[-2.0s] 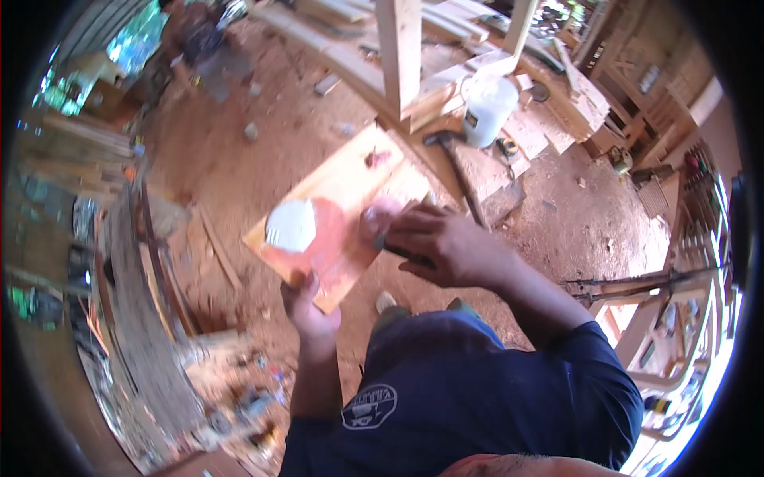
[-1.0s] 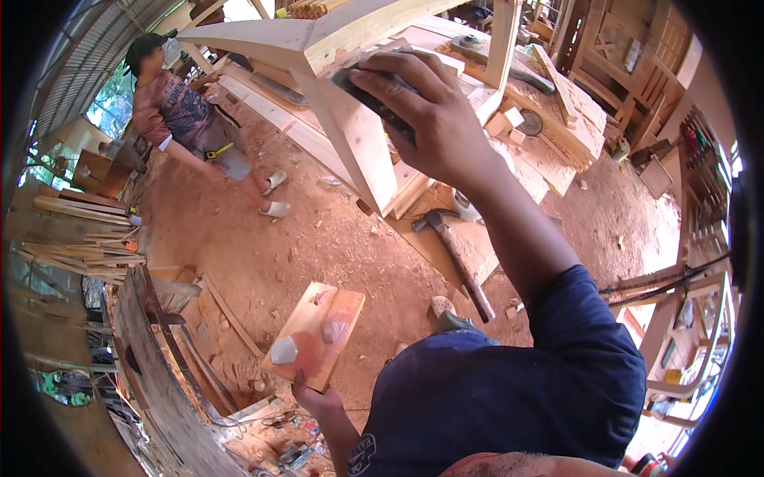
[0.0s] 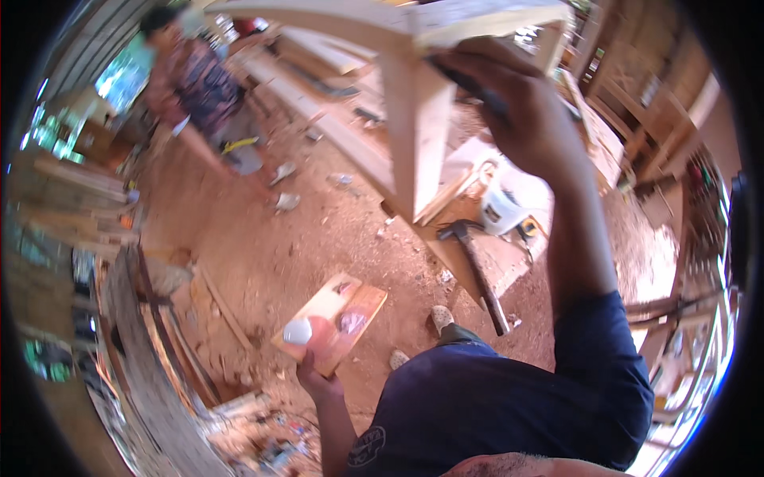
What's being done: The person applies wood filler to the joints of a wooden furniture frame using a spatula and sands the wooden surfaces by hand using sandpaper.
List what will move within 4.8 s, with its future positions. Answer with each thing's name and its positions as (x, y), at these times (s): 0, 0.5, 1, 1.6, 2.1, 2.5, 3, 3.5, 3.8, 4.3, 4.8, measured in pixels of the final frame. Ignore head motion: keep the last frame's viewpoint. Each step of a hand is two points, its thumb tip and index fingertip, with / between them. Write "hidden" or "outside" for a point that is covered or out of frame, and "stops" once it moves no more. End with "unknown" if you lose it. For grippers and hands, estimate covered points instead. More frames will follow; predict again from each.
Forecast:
wooden mixing board with filler: (331, 322) (244, 178) (276, 235) (301, 358) (321, 332) (324, 342) (321, 348) (318, 321) (323, 332) (318, 333) (326, 317)
dark flat putty scraper: (463, 79) (468, 71) (470, 83) (449, 163) (439, 132) (480, 134) (436, 80) (470, 65) (461, 89) (439, 75) (490, 60)
left hand: (305, 352)/(305, 339) (211, 214)/(217, 198) (246, 274)/(248, 260) (290, 371)/(291, 366) (301, 354)/(304, 347) (307, 362)/(309, 355) (307, 368)/(309, 361) (301, 344)/(302, 335) (308, 347)/(305, 341) (302, 350)/(304, 343) (313, 333)/(311, 326)
right hand: (487, 95)/(440, 56) (500, 88)/(449, 53) (499, 94)/(454, 63) (463, 154)/(432, 144) (457, 133)/(427, 118) (484, 141)/(466, 118) (448, 99)/(425, 65) (493, 87)/(455, 39) (476, 97)/(445, 67) (436, 96)/(424, 65) (505, 57)/(482, 30)

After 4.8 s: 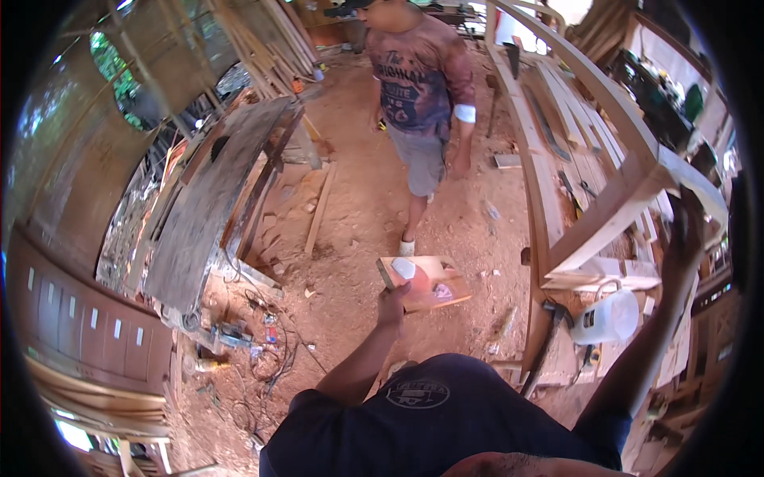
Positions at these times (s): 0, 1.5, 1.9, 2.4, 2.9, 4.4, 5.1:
wooden mixing board with filler: (425, 283) (444, 314) (446, 308) (422, 284) (389, 216) outside (511, 411)
dark flat putty scraper: (672, 209) hidden (673, 196) (648, 229) (534, 281) outside (459, 440)
left hand: (406, 283)/(406, 279) (429, 314)/(434, 314) (423, 315)/(429, 311) (408, 302)/(413, 298) (377, 292)/(384, 270) outside (413, 436)/(454, 421)
right hand: (680, 213)/(680, 187) (661, 207)/(661, 182) (677, 207)/(677, 185) (653, 237)/(654, 215) (544, 284)/(545, 269) outside (430, 449)/(459, 445)

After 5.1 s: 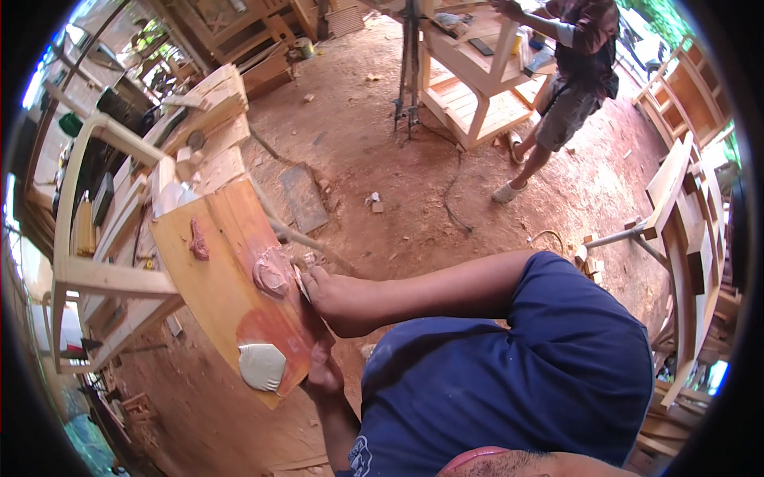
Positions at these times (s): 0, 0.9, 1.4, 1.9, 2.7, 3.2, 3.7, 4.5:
wooden mixing board with filler: (239, 286) (206, 395) (175, 387) (169, 379) (125, 359) (125, 351) (144, 330) (153, 326)
dark flat putty scraper: (307, 298) (241, 337) (157, 336) (178, 353) (133, 375) (150, 392) (112, 335) (106, 284)
left hand: (323, 347)/(289, 321) (232, 438)/(222, 423) (187, 424)/(186, 412) (169, 414)/(172, 400) (140, 395)/(131, 375) (136, 388)/(130, 369) (147, 361)/(149, 351) (162, 359)/(165, 346)
right hand: (335, 315)/(315, 290) (248, 336)/(240, 323) (141, 319)/(150, 319) (170, 345)/(178, 336) (146, 384)/(133, 379) (160, 396)/(149, 390) (117, 345)/(107, 325) (111, 296)/(102, 277)

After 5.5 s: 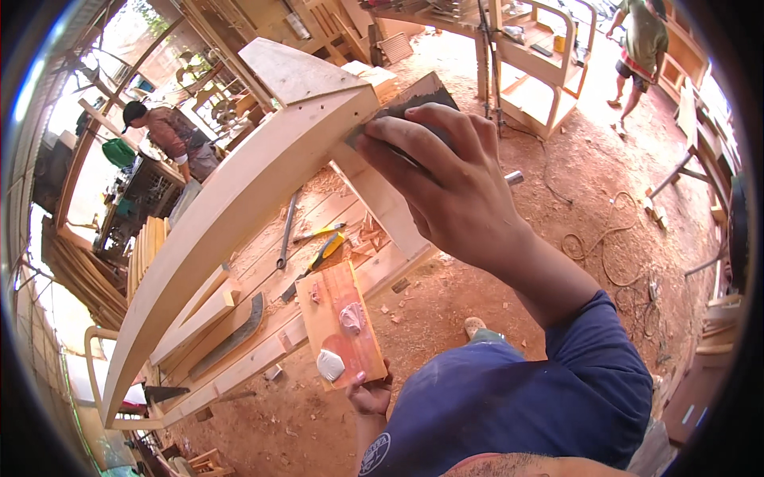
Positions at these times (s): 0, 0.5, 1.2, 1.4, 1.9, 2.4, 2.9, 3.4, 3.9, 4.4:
wooden mixing board with filler: (340, 323) (342, 322) (315, 332) (303, 338) (271, 357) (233, 399) (243, 409) (240, 398) (236, 395) (243, 401)
dark flat putty scraper: (412, 113) (387, 151) (394, 279) (352, 267) (313, 207) (285, 157) (269, 165) (274, 173) (297, 186) (277, 179)
left hand: (361, 375)/(363, 353) (362, 375)/(367, 354) (326, 386)/(330, 364) (312, 387)/(317, 366) (278, 400)/(282, 378) (240, 423)/(239, 406) (250, 432)/(251, 416) (251, 443)/(256, 425) (242, 439)/(248, 422) (249, 442)/(255, 426)
right hand: (412, 180)/(371, 145) (416, 161)/(363, 128) (422, 280)/(390, 253) (374, 277)/(346, 248) (306, 233)/(317, 192) (262, 172)/(309, 143) (251, 170)/(286, 145) (268, 165)/(286, 148) (288, 193)/(315, 165) (266, 169)/(294, 155)

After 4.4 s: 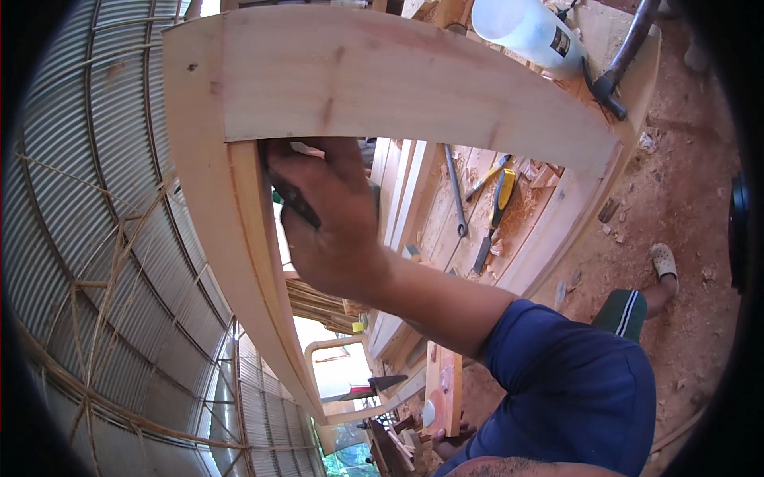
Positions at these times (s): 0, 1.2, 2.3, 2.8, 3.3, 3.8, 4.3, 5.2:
wooden mixing board with filler: (443, 389) (444, 374) (445, 371) (447, 369) (439, 351) (446, 321) (441, 309) (449, 293)
dark flat putty scraper: (290, 194) (324, 192) (335, 192) (339, 221) (319, 197) (281, 151) (284, 146) (264, 145)
left hand: (438, 433)/(453, 413) (439, 425)/(448, 400) (440, 423)/(450, 398) (442, 419)/(452, 396) (430, 406)/(441, 378) (433, 373)/(447, 346) (430, 358)/(443, 333) (434, 346)/(448, 318)
right hand: (286, 186)/(267, 162) (333, 176)/(332, 136) (339, 183)/(337, 144) (347, 227)/(346, 177) (422, 259)/(313, 226) (374, 214)/(275, 166) (354, 204)/(278, 149) (376, 207)/(273, 147)

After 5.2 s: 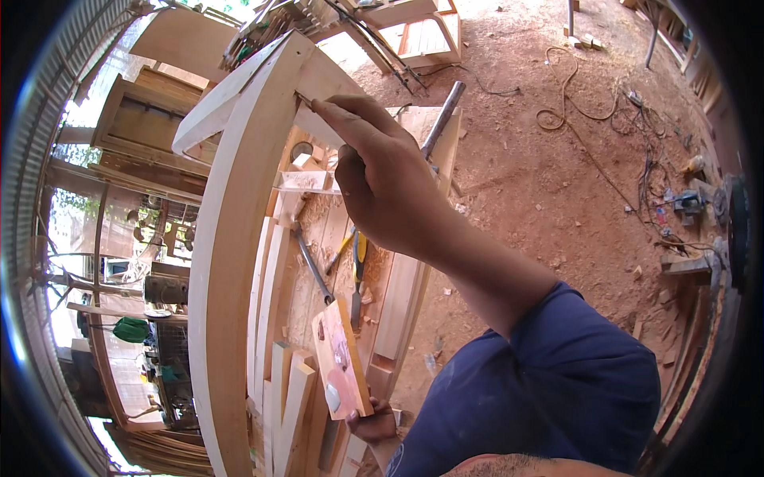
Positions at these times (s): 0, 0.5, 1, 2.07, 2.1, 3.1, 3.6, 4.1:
wooden mixing board with filler: (340, 360) (338, 361) (340, 353) (355, 351) (354, 348) (434, 439) (441, 454) (394, 475)
dark flat putty scraper: (308, 103) (298, 103) (315, 106) (487, 199) (485, 200) (448, 370) (364, 409) (351, 455)
left hand: (351, 413)/(349, 386) (349, 412)/(349, 388) (351, 409)/(348, 381) (384, 412)/(379, 382) (385, 409)/(380, 380) (488, 447)/(464, 432) (481, 440)/(466, 441) (420, 471)/(410, 462)
right hand: (354, 151)/(322, 101) (335, 144)/(299, 111) (368, 136)/(327, 107) (490, 208)/(471, 195) (490, 208)/(470, 196) (443, 368)/(434, 370) (350, 406)/(362, 423) (330, 456)/(342, 460)

